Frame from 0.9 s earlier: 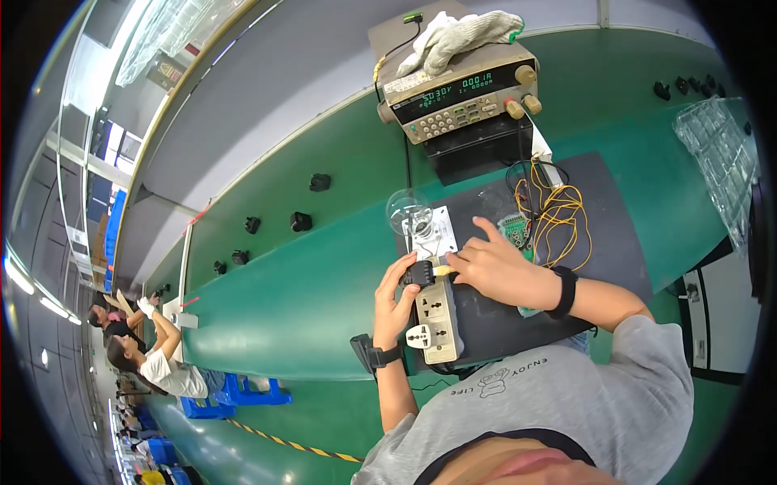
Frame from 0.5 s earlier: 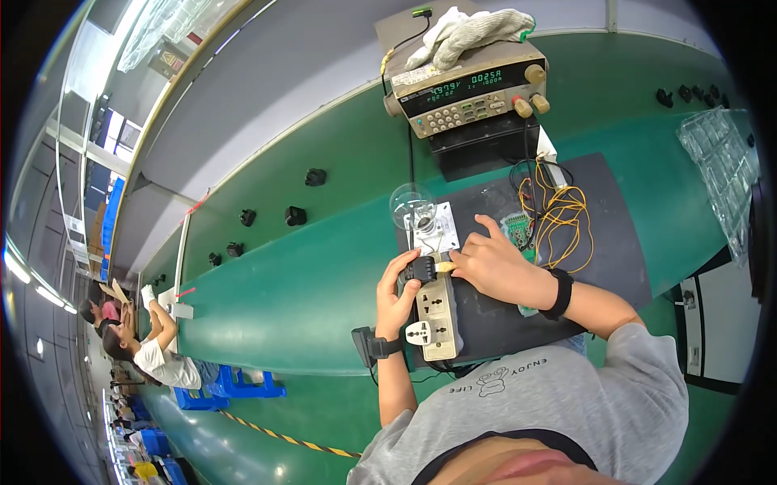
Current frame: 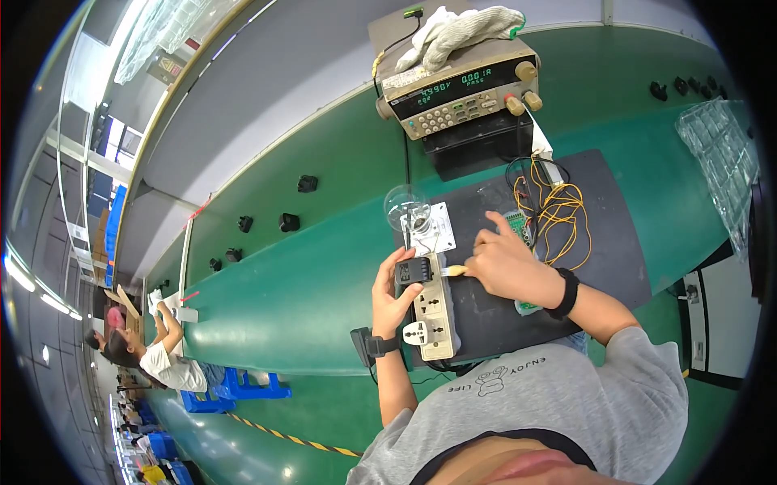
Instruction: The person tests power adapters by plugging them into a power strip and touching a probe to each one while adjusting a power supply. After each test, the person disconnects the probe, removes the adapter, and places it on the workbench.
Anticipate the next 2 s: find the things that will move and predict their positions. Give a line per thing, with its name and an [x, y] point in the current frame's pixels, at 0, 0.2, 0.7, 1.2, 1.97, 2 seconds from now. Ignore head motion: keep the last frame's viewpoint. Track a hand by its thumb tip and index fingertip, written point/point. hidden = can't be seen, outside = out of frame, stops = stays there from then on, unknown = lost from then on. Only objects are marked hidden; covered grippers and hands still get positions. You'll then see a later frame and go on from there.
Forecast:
black power adapter: [414, 270] [419, 270] [337, 182] [311, 237] stops
yellow test probe plug: [454, 270] [469, 287] stops
left hand: [424, 284]/[407, 252] [418, 284]/[408, 255] [345, 181]/[327, 179] [309, 301]/[297, 296] [469, 373]/[465, 375] [470, 373]/[466, 375]
right hand: [473, 277]/[474, 267] [496, 294]/[495, 264] [510, 283]/[502, 254] [508, 289]/[496, 263] [509, 281]/[498, 256] [508, 281]/[497, 257]

